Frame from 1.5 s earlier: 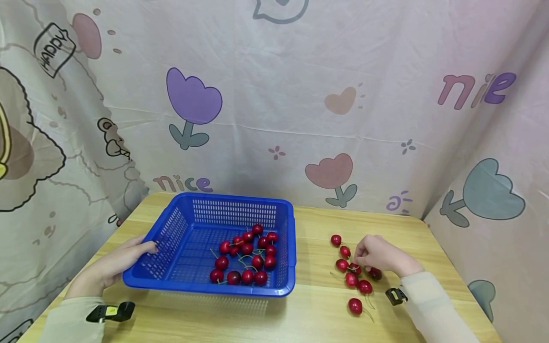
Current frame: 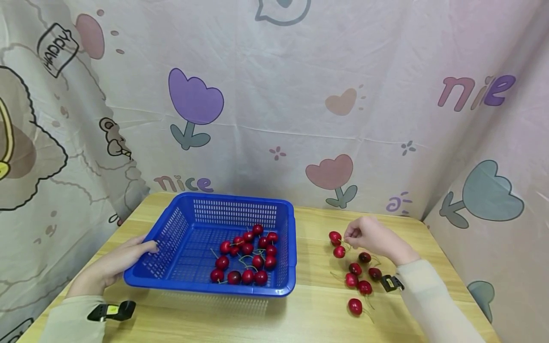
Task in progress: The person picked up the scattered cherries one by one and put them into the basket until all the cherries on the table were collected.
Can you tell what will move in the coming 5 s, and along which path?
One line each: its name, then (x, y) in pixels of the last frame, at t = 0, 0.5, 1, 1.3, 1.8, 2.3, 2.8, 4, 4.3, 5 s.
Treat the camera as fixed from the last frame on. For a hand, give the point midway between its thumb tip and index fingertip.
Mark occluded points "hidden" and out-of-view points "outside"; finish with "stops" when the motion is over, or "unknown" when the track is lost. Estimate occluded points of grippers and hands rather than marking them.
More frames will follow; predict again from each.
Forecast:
pair of red cherries: (337, 244) (326, 231) (307, 225) (292, 226) (264, 238) (253, 246) (251, 255) (252, 260) stops
right hand: (342, 245) (332, 231) (313, 225) (297, 226) (266, 233) (248, 241) (242, 248) (325, 260) (330, 273) (333, 281)

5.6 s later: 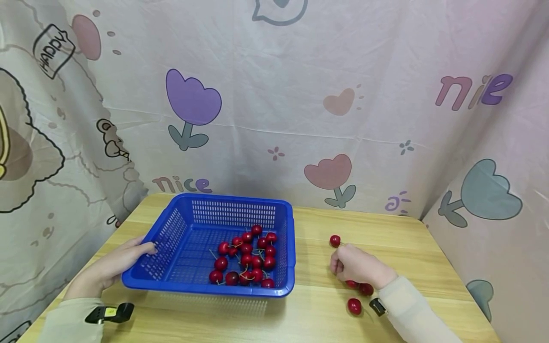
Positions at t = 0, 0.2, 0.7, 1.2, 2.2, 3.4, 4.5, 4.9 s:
single red cherry: (351, 282) (349, 280) (342, 263) (331, 244) (280, 231) hidden hidden hidden
right hand: (333, 279) (331, 274) (328, 256) (318, 239) (268, 225) (260, 236) (341, 239) (344, 246)

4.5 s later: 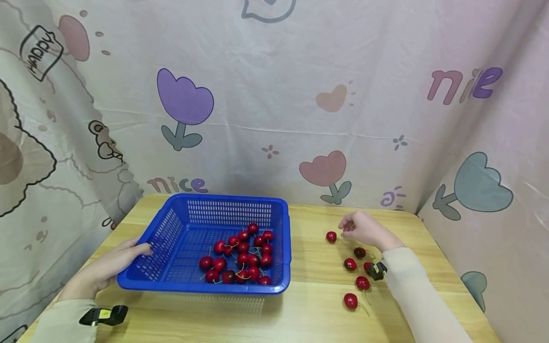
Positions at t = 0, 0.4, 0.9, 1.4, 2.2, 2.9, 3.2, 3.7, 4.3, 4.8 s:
single red cherry: (331, 236) (331, 236) (331, 236) (331, 238) (326, 228) (298, 222) (278, 225) (256, 240) (250, 254) (249, 262)
right hand: (337, 236) (339, 242) (337, 246) (336, 245) (333, 235) (304, 230) (285, 232) (263, 244) (254, 255) (255, 253)

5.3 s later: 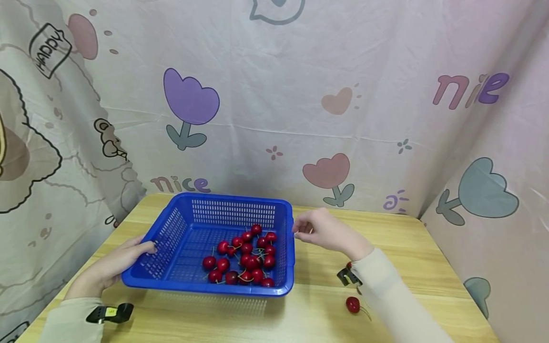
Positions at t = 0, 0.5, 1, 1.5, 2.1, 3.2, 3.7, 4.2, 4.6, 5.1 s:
pair of red cherries: (367, 263) (367, 263) (367, 263) (367, 263) (367, 263) (366, 264) (363, 260) (358, 251) (352, 244) (337, 231)
right hand: (290, 238) (323, 232) (352, 237) (367, 250) (367, 259) (371, 259) (366, 252) (359, 246) (354, 238) (339, 224)

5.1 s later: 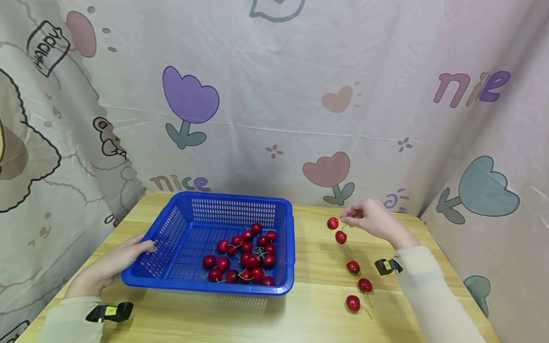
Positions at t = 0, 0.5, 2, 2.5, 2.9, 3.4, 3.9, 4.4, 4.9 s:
pair of red cherries: (337, 231) (313, 219) (235, 246) (232, 259) stops
right hand: (339, 223) (314, 211) (231, 240) (226, 254) (231, 251) (273, 231) (313, 229) (334, 241) (340, 253)

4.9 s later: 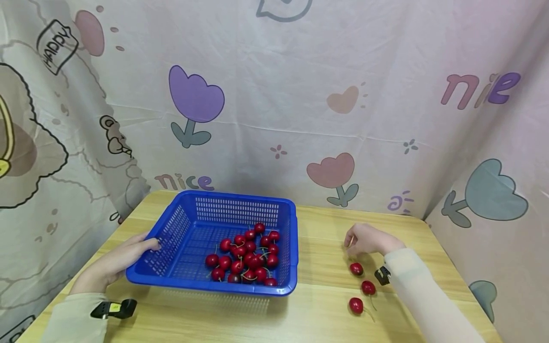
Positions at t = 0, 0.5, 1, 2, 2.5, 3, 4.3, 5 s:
single red cherry: (356, 269) (356, 269) (356, 270) (338, 263) (333, 252) (326, 238) (284, 222) (265, 236)
right hand: (343, 255) (341, 257) (342, 258) (336, 251) (334, 243) (328, 228) (284, 212) (262, 225)

